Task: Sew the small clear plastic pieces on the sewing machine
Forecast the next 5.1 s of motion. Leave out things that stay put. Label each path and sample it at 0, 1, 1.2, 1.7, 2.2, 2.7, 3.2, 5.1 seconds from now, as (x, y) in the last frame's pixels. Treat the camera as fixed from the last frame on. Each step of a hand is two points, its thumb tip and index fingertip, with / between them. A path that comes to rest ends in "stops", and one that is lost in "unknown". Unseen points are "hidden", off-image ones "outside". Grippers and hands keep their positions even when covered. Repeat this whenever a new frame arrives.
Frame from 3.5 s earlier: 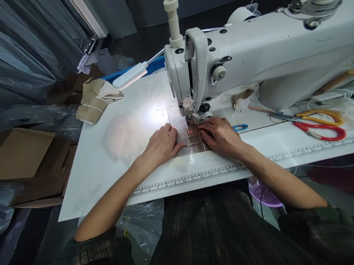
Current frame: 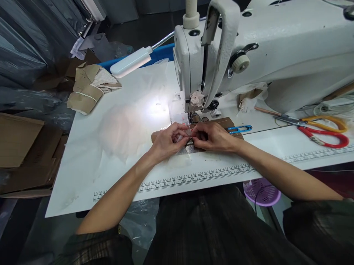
small clear plastic piece: (186, 135) (185, 147) (182, 146) (179, 141) (176, 139) (190, 147) (192, 142) (176, 144)
left hand: (190, 140)/(188, 131) (190, 144)/(192, 145) (191, 145)/(192, 145) (189, 155)/(180, 150) (172, 148)/(168, 154) (177, 168)/(191, 169) (194, 145)/(189, 132) (190, 168)/(191, 164)
right hand: (194, 141)/(194, 141) (197, 146)/(198, 146) (214, 136)/(217, 134) (208, 144)/(207, 139) (188, 149)/(188, 154) (222, 110)/(227, 113) (218, 125)/(218, 131) unknown

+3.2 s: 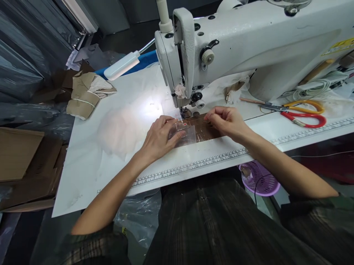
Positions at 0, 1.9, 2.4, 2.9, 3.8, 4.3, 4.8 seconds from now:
small clear plastic piece: (184, 134) (169, 137) (168, 136) (170, 137) (170, 135) (171, 133) (176, 135)
left hand: (186, 136)/(181, 125) (184, 158)/(185, 154) (182, 158)/(182, 158) (197, 193)/(189, 195) (177, 155)/(179, 155) (178, 151)/(179, 151) (179, 149)/(180, 150)

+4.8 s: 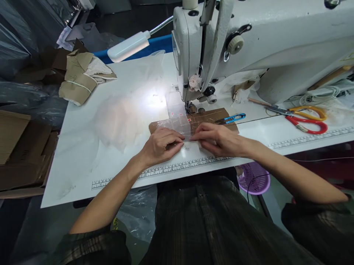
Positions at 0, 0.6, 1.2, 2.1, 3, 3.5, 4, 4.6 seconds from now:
left hand: (183, 145)/(184, 146) (180, 136)/(180, 133) (182, 139)/(181, 139) (184, 151)/(185, 148) (180, 130)/(180, 123) (182, 115)/(176, 117) (181, 118)/(175, 110) (187, 122)/(188, 116)
right hand: (201, 142)/(189, 142) (198, 147)/(191, 144) (188, 148)/(189, 148) (196, 129)/(186, 121) (204, 126)/(188, 124) (196, 129)/(186, 119) (191, 147)/(186, 142) (196, 125)/(196, 135)

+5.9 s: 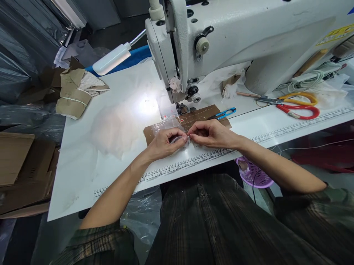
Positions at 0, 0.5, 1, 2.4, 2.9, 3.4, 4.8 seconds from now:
small clear plastic piece: (181, 138) (182, 138) (183, 140) (167, 132) (168, 131) (169, 131) (177, 133)
left hand: (188, 140)/(187, 143) (187, 139)/(186, 142) (188, 139)/(187, 140) (173, 154)/(178, 152) (178, 156)/(181, 155) (179, 156)/(182, 154) (176, 131)/(177, 127)
right hand: (190, 139)/(190, 140) (193, 137)/(197, 137) (190, 140)/(195, 135) (189, 124)/(179, 124) (187, 128)/(177, 130) (195, 131)/(183, 131) (194, 136)/(181, 136)

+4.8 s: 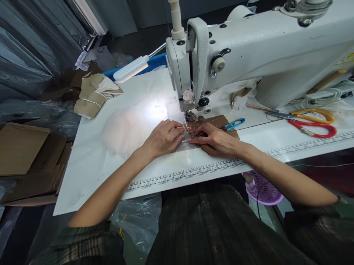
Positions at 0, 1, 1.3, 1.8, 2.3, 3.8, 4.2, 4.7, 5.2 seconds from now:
left hand: (183, 138)/(185, 134) (180, 150)/(181, 149) (181, 150)/(181, 149) (181, 145)/(182, 139) (185, 132)/(184, 127) (184, 129)/(186, 121) stops
right hand: (201, 145)/(188, 144) (203, 137)/(192, 135) (200, 143)/(189, 141) (200, 144)/(188, 142) (198, 139)/(189, 138) (198, 134)/(187, 129) stops

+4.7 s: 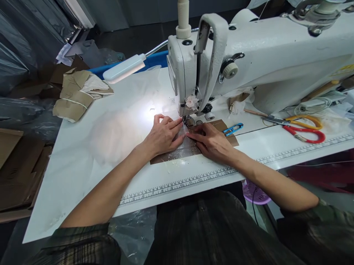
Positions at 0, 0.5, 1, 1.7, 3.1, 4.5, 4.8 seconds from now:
small clear plastic piece: (183, 141) (183, 141) (184, 141) (184, 140) (184, 140) (182, 135) (182, 132)
left hand: (184, 136)/(185, 127) (183, 137)/(187, 128) (184, 137)/(187, 128) (184, 137)/(186, 128) (185, 140)/(185, 134) (181, 144)/(180, 145) (182, 140)/(182, 141)
right hand: (198, 140)/(187, 136) (198, 141)/(187, 136) (198, 141)/(187, 136) (197, 141)/(186, 138) (198, 141)/(187, 135) (203, 135)/(193, 132) (193, 148)/(187, 138)

